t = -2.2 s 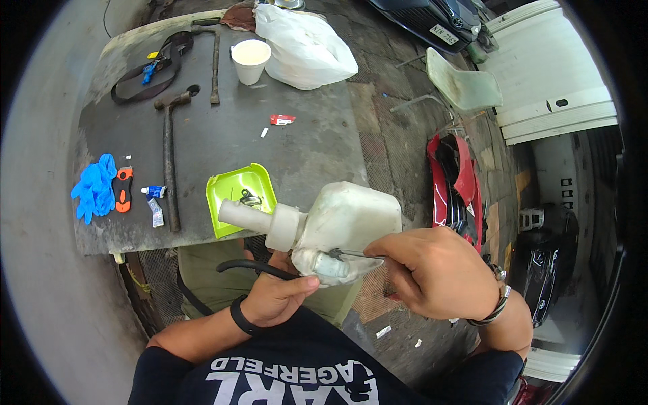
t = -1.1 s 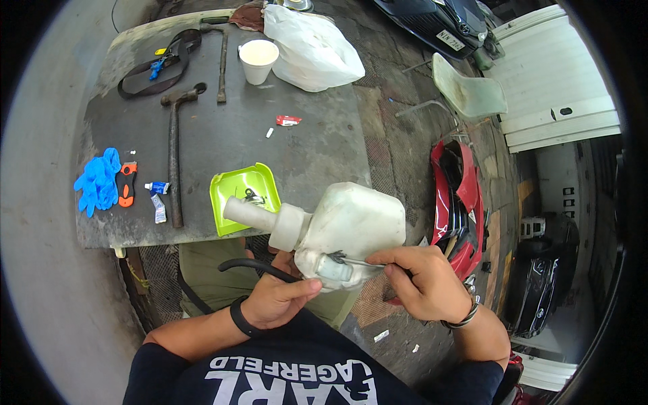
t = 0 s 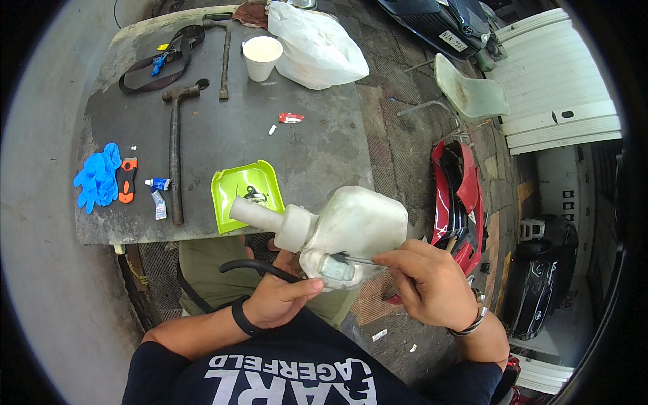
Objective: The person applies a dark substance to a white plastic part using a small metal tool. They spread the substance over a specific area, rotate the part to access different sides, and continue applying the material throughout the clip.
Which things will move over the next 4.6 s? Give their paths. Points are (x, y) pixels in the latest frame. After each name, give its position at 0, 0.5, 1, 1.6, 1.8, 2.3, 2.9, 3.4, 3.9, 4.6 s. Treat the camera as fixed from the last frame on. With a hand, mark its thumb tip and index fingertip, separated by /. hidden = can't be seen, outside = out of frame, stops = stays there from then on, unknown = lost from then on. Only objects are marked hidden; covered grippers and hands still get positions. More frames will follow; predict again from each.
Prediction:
white plastic reservoir with black hose: (347, 230) (348, 229) (343, 225) (336, 222) (337, 224) (337, 223) (338, 222) (345, 231) (344, 227) (339, 223)
left hand: (321, 284)/(314, 232) (322, 283)/(316, 231) (318, 278)/(313, 231) (310, 277)/(309, 231) (310, 278)/(309, 233) (311, 280)/(310, 233) (311, 277)/(308, 230) (317, 284)/(310, 231) (316, 284)/(313, 233) (312, 281)/(308, 231)

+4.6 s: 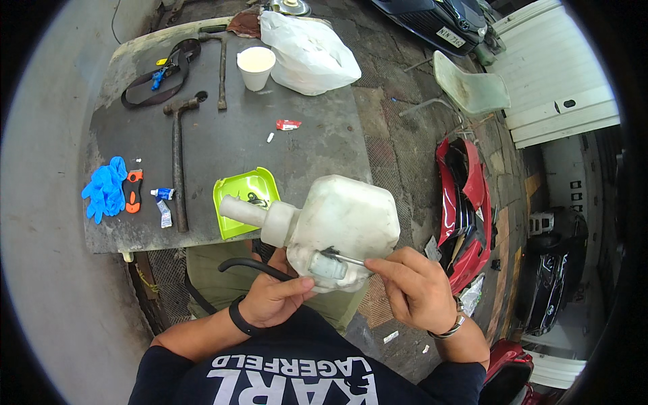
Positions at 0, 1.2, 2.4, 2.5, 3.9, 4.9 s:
white plastic reservoir with black hose: (337, 226) (317, 204) (299, 185) (299, 185) (325, 200) (336, 203)
small metal applicator tool: (357, 262) (399, 250) (339, 246) (339, 246) (347, 239) (349, 238)
left hand: (312, 282)/(308, 234) (283, 256)/(283, 204) (262, 238)/(255, 175) (262, 238)/(254, 175) (294, 247)/(270, 191) (309, 250)/(292, 199)
right hand: (388, 279)/(372, 262) (418, 265)/(407, 254) (357, 262)/(353, 248) (357, 262)/(352, 248) (374, 255)/(366, 244) (379, 264)/(369, 242)

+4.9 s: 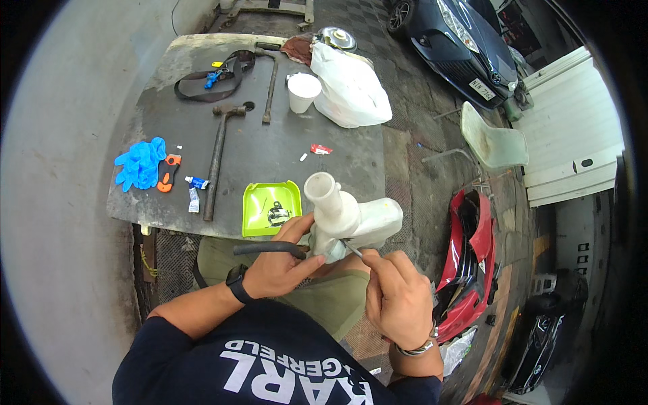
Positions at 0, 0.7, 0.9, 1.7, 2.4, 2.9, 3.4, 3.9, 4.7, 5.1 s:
white plastic reservoir with black hose: (350, 224) (292, 147) (293, 145) (288, 143) (310, 157) (325, 175) (324, 175) (328, 181) (331, 187) (330, 187)
small metal applicator tool: (357, 252) (307, 226) (308, 217) (296, 210) (376, 211) (351, 213) (344, 209) (343, 214) stops
left hand: (319, 260)/(314, 213) (258, 172)/(273, 165) (264, 170)/(276, 164) (267, 169)/(279, 159) (296, 198)/(278, 166) (313, 225)/(289, 181) (312, 227)/(289, 184) (313, 232)/(292, 187) (310, 235)/(294, 192) (309, 236)/(294, 191)
right hand: (378, 280)/(373, 258) (321, 234)/(316, 228) (320, 220)/(315, 216) (309, 209)/(303, 210) (382, 225)/(378, 212) (368, 230)/(360, 214) (365, 228)/(355, 213) (368, 233)/(355, 216) (378, 225)/(366, 212) (372, 227)/(360, 214)

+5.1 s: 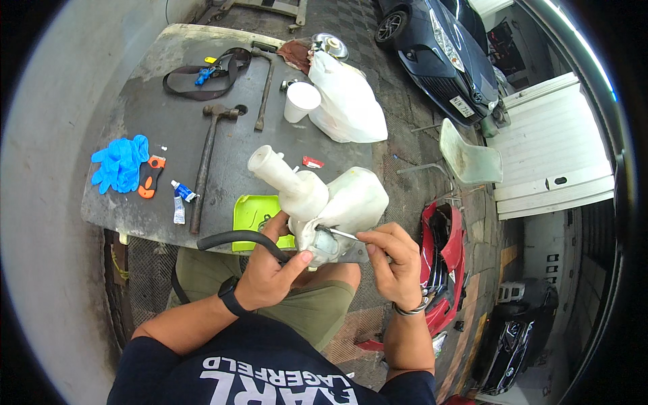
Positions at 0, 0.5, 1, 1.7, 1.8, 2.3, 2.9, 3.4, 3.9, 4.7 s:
white plastic reservoir with black hose: (331, 207) (332, 208) (334, 211) (335, 211) (334, 210) (330, 208) (259, 139) (283, 161) stops
small metal applicator tool: (347, 235) (345, 240) (346, 239) (350, 238) (350, 237) (343, 241) (320, 246) (296, 232) (286, 232) (300, 238)
left hand: (308, 256)/(292, 208) (308, 255)/(292, 208) (309, 258)/(296, 211) (310, 257)/(297, 211) (310, 257)/(297, 210) (305, 254)/(289, 207) (229, 174)/(239, 154) (258, 185)/(257, 168) stops
right hand: (371, 247)/(361, 235) (369, 256)/(361, 242) (373, 252)/(362, 241) (376, 249)/(365, 238) (374, 247)/(363, 237) (367, 262)/(358, 245) (340, 257)/(334, 246) (311, 234)/(305, 231) (301, 231)/(294, 231) (315, 238)/(308, 235)

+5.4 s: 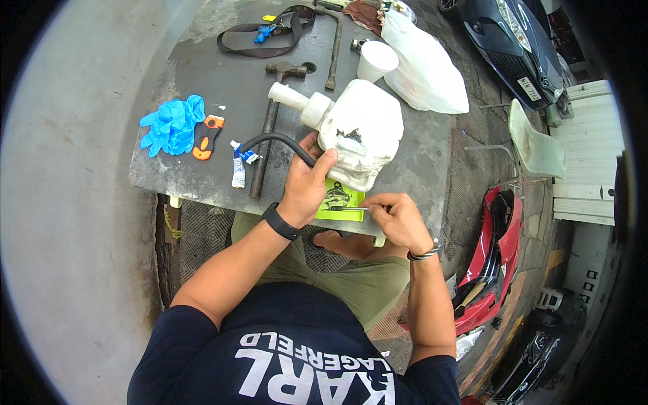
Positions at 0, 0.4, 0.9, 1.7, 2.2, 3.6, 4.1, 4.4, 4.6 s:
white plastic reservoir with black hose: (357, 127) (357, 127) (397, 154) (396, 165) (392, 165) (401, 194) (401, 201) stops
small metal applicator tool: (357, 209) (371, 219) (419, 229) (396, 216) (394, 214) (420, 216) (422, 220) stops
left hand: (333, 151)/(329, 133) (330, 152)/(326, 133) (360, 216)/(338, 152) (376, 228)/(352, 171) (371, 221)/(349, 168) (365, 226)/(364, 184) (364, 231)/(363, 188) (363, 231)/(362, 188) unknown
right hand: (374, 208)/(365, 206) (388, 220)/(379, 216) (425, 250)/(429, 230) (397, 259)/(408, 231) (399, 251)/(402, 225) (447, 237)/(437, 222) (452, 243)/(442, 230) (450, 246)/(439, 231) (447, 246)/(438, 230)

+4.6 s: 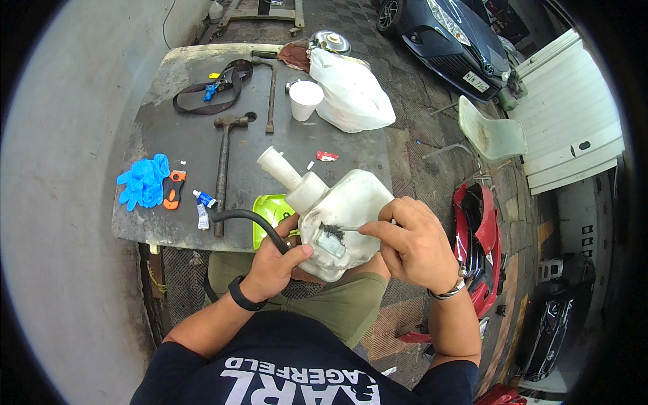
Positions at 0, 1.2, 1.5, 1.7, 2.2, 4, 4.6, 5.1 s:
white plastic reservoir with black hose: (341, 216) (344, 216) (344, 218) (348, 221) (276, 151) (283, 158) stops
small metal applicator tool: (353, 229) (356, 237) (356, 241) (362, 244) (365, 234) (310, 216) stops
right hand: (386, 243)/(370, 230) (386, 259)/(371, 242) (385, 263)/(371, 247) (389, 268)/(375, 250) (392, 254)/(381, 239) (330, 218)/(322, 215) (330, 218)/(320, 215) (327, 213)/(318, 210)

